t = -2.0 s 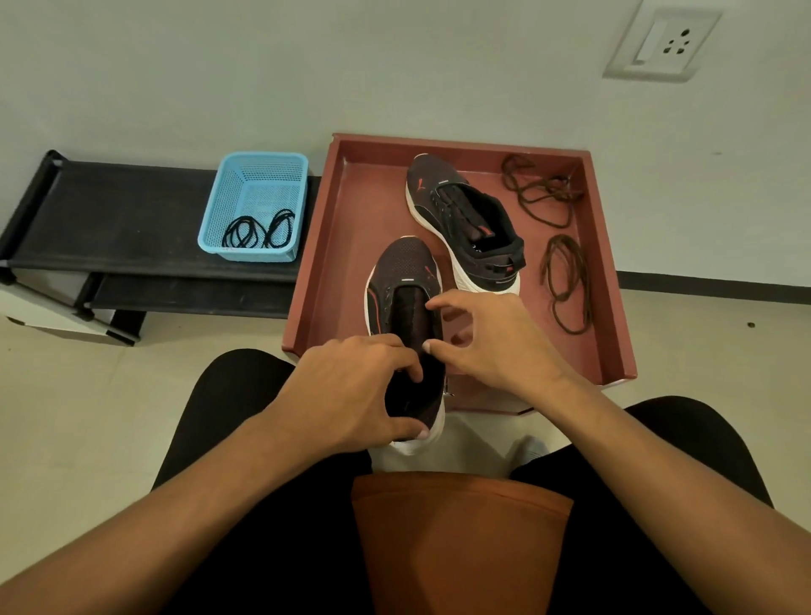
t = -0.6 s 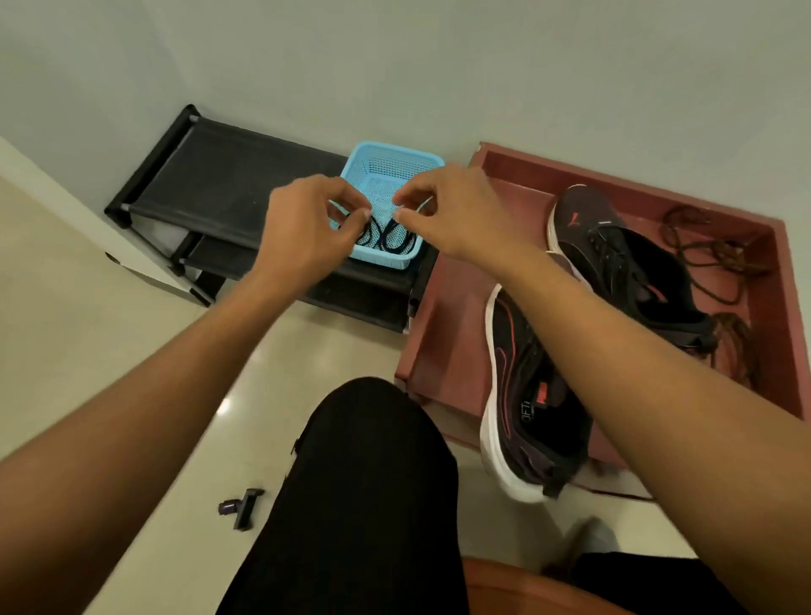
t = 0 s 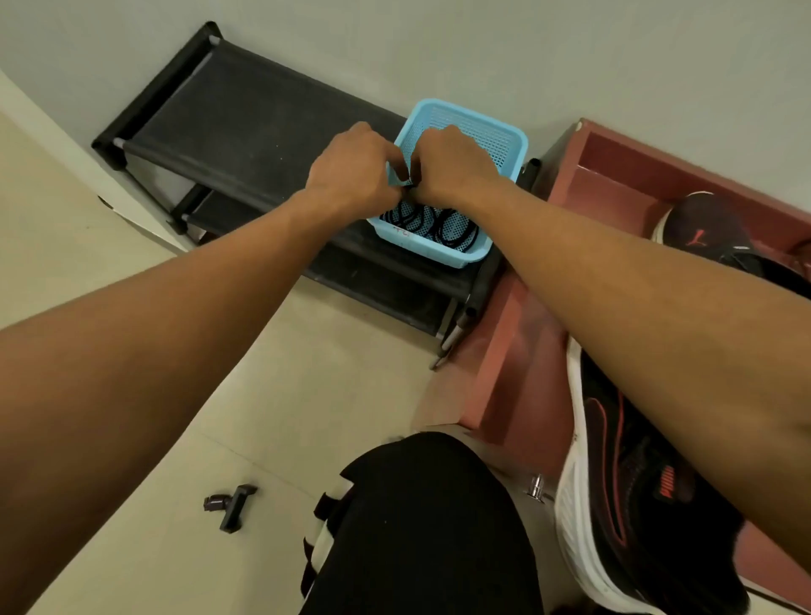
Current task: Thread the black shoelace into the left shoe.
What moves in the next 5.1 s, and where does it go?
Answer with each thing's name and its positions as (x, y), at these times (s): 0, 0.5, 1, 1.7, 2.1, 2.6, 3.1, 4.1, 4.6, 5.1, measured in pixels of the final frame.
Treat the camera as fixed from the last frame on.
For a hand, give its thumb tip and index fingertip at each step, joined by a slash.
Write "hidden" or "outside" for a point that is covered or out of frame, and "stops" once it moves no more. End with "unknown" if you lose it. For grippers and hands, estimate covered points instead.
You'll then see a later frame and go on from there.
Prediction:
black Puma sneaker with white sole: (640, 476) (640, 476) (640, 476) (640, 476) (640, 476) (640, 476) (640, 476) (662, 454) (650, 445) (656, 445)
black shoelace: (405, 213) (411, 202) (615, 89) outside outside outside outside (748, 473) (718, 463) (719, 470)
left hand: (397, 190)/(406, 170) (409, 178)/(406, 152) (602, 116)/(602, 97) outside outside outside outside (709, 397)/(704, 384) (700, 385)/(699, 375) (709, 372)/(699, 356)
right hand: (413, 192)/(422, 175) (415, 186)/(434, 181) (686, 39)/(684, 42) outside outside outside outside (767, 383)/(758, 367) (733, 378)/(719, 368) (727, 370)/(707, 365)

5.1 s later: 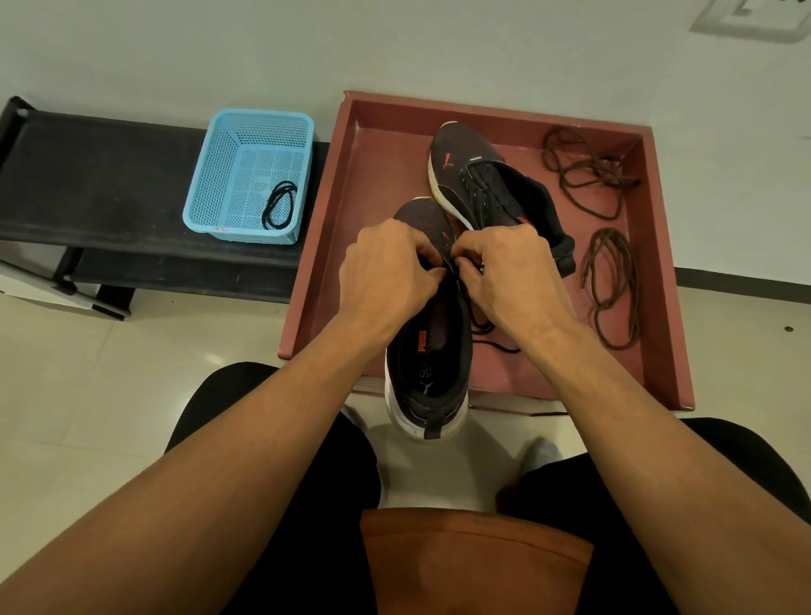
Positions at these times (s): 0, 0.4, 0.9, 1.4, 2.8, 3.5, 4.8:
black Puma sneaker with white sole: (428, 325) (440, 313) (447, 312) (448, 313) (454, 304) (447, 309) (432, 317)
black shoelace: (480, 327) (483, 332) (482, 334) (480, 336) (422, 233) (421, 253) (415, 259)
left hand: (446, 260)/(440, 251) (448, 259)/(442, 247) (446, 263)/(438, 248) (445, 262)/(442, 248) (413, 235)/(406, 241) (426, 252)/(410, 247) (406, 259)/(407, 252)
right hand: (458, 254)/(451, 255) (461, 251)/(449, 245) (457, 251)/(449, 256) (456, 251)/(449, 258) (458, 265)/(437, 232) (428, 248)/(429, 243) (424, 261)/(433, 256)

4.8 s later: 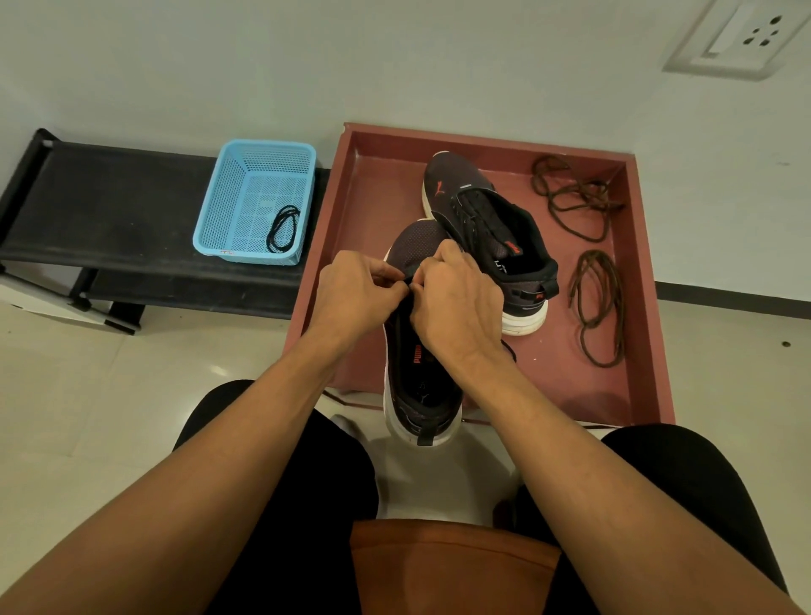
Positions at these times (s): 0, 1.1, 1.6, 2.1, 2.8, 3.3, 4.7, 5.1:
black Puma sneaker with white sole: (416, 342) (423, 341) (425, 338) (429, 341) (432, 344) (429, 345) stops
black shoelace: (408, 281) (416, 275) (398, 267) (396, 273) (377, 283) (336, 278) (384, 267) (386, 277)
left hand: (399, 282)/(401, 276) (409, 271)/(406, 276) (389, 261)/(387, 269) (390, 266)/(393, 268) (336, 288)/(329, 294) (241, 283)/(239, 283) (357, 280)/(365, 281) (353, 272)/(360, 275)
right hand: (417, 284)/(425, 279) (419, 275)/(426, 269) (423, 284)/(426, 268) (424, 280)/(429, 265) (428, 280)/(431, 255) (426, 281)/(430, 253) (464, 318)/(460, 303) (467, 306)/(473, 312)

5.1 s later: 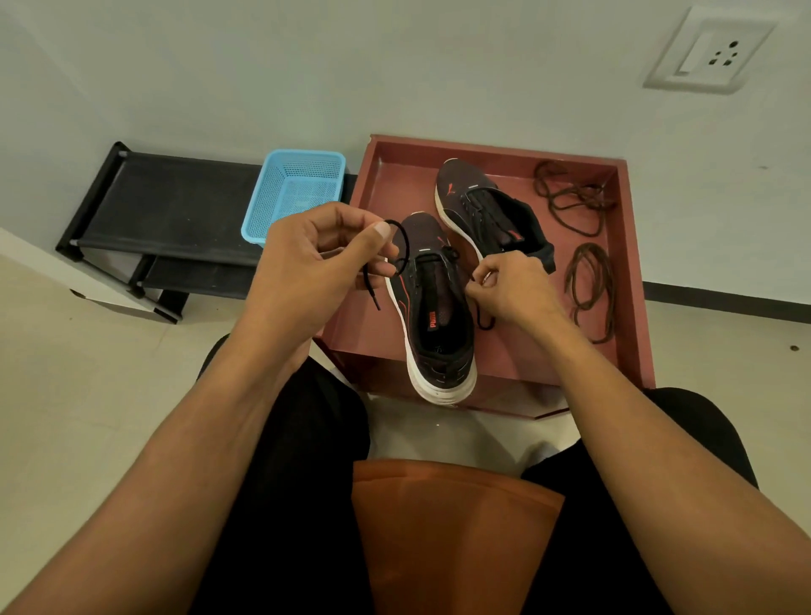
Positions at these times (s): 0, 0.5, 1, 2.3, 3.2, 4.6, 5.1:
black shoelace: (403, 247) (485, 213) (472, 195) (381, 312) (433, 253) (423, 262) (421, 265)
left hand: (379, 229)/(384, 232) (389, 177)/(393, 188) (438, 138)/(441, 127) (402, 251)/(392, 256) (421, 267)/(412, 268) stops
right hand: (471, 283)/(475, 287) (579, 67)/(574, 131) (504, 62)/(511, 124) (440, 263)/(451, 260) (450, 243)/(454, 237) (421, 268)/(431, 258) (422, 268)/(424, 258)

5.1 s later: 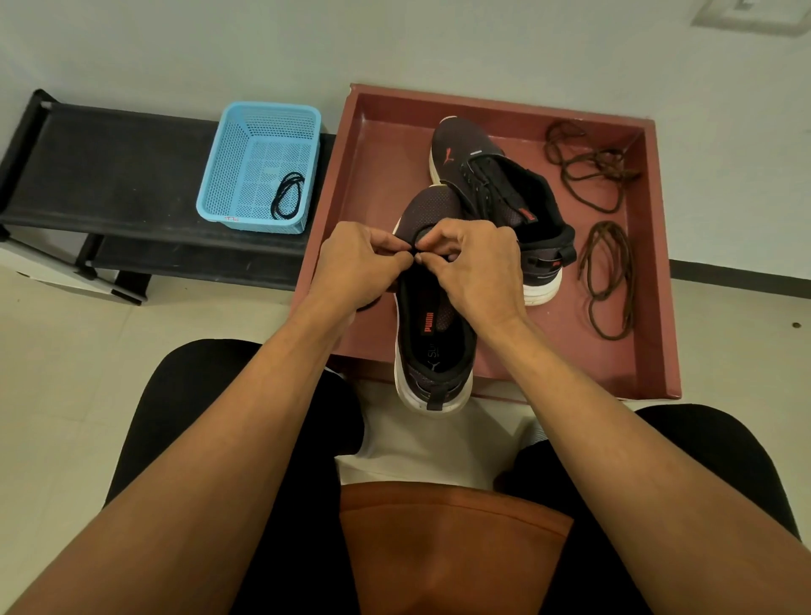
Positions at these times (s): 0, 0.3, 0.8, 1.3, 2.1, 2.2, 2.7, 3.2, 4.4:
black shoelace: (414, 252) (415, 253) (417, 249) (372, 298) (402, 255) (401, 256) (402, 251) (387, 259) (376, 308)
left hand: (408, 257)/(410, 252) (408, 258)/(410, 253) (412, 253)/(414, 254) (378, 232)/(385, 237) (408, 246)/(402, 250) (404, 248)/(397, 254) (407, 250)/(399, 245) (392, 304)/(361, 282) (404, 252)/(390, 270)
right hand: (416, 256)/(418, 244) (418, 259)/(418, 245) (418, 251)/(422, 239) (419, 271)/(420, 236) (442, 265)/(464, 250) (446, 262)/(468, 251) (446, 263)/(468, 250) (452, 262)/(479, 240) (453, 258)/(469, 250)

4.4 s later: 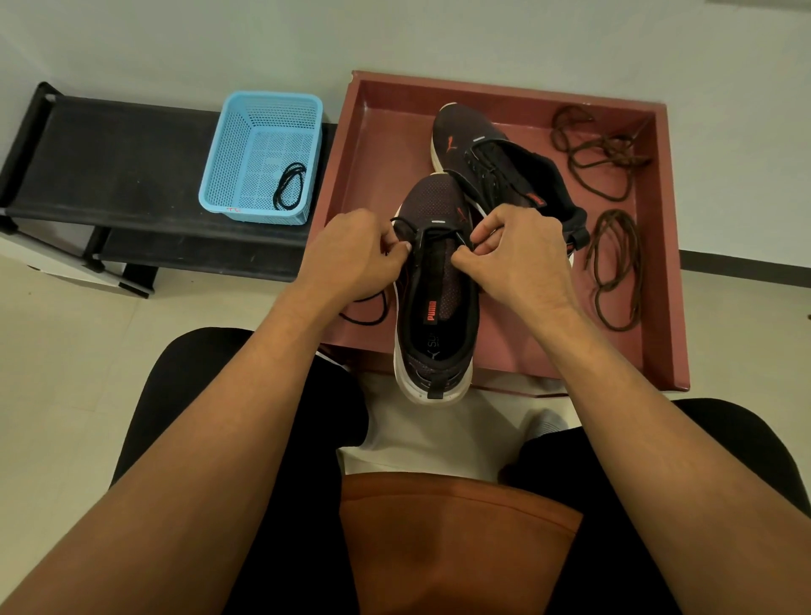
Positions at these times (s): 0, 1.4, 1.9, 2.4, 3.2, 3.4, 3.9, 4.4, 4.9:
black shoelace: (378, 298) (382, 281) (382, 280) (385, 253) (379, 247) (381, 245) (380, 244) (379, 306) (380, 308)
left hand: (406, 242)/(391, 260) (367, 266)/(372, 259) (394, 194)/(393, 227) (391, 144)/(415, 145) (362, 191)/(377, 202) (373, 186)/(388, 202) (365, 187)/(376, 202) (424, 197)/(431, 200) (430, 214)/(424, 212)
right hand: (455, 248)/(471, 239) (412, 250)/(408, 254) (421, 231)/(418, 232) (395, 234)/(409, 217) (454, 196)/(450, 210) (439, 240)/(423, 205) (433, 238)/(432, 231) (442, 204)/(436, 195) (447, 201)/(447, 196)

